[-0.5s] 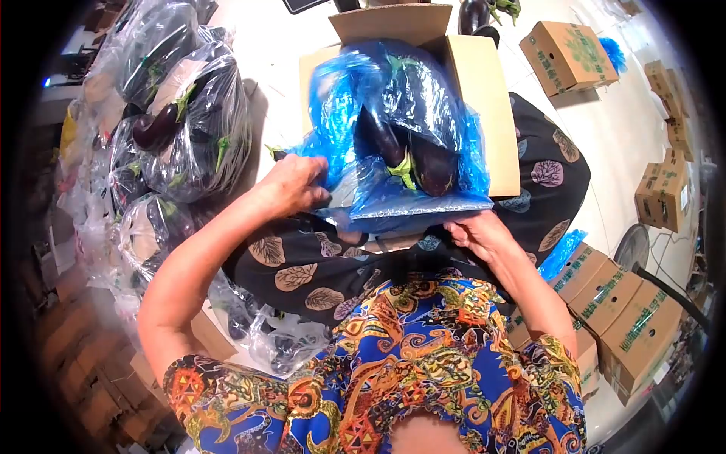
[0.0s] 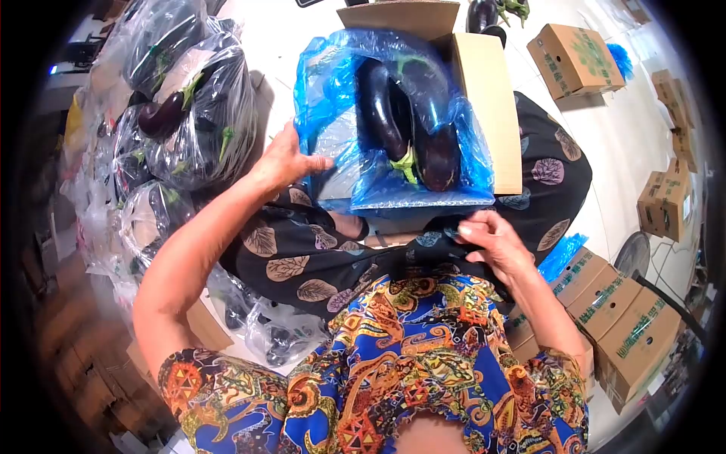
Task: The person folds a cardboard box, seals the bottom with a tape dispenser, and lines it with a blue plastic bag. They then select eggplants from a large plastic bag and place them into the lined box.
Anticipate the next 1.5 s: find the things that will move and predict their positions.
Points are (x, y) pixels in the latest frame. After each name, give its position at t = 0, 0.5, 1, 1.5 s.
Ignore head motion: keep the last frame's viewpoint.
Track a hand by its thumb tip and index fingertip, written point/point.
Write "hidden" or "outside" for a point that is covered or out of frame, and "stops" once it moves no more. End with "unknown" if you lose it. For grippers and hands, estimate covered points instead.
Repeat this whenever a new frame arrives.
blue plastic liner bag: (388, 127) (405, 142) (394, 100) (396, 151)
left hand: (333, 162)/(319, 125) (327, 155)/(335, 156) (371, 145)/(359, 139) (488, 77)/(514, 50)
right hand: (464, 223)/(468, 217) (497, 249)/(469, 225) (460, 59)/(436, 51) (418, 134)/(406, 109)

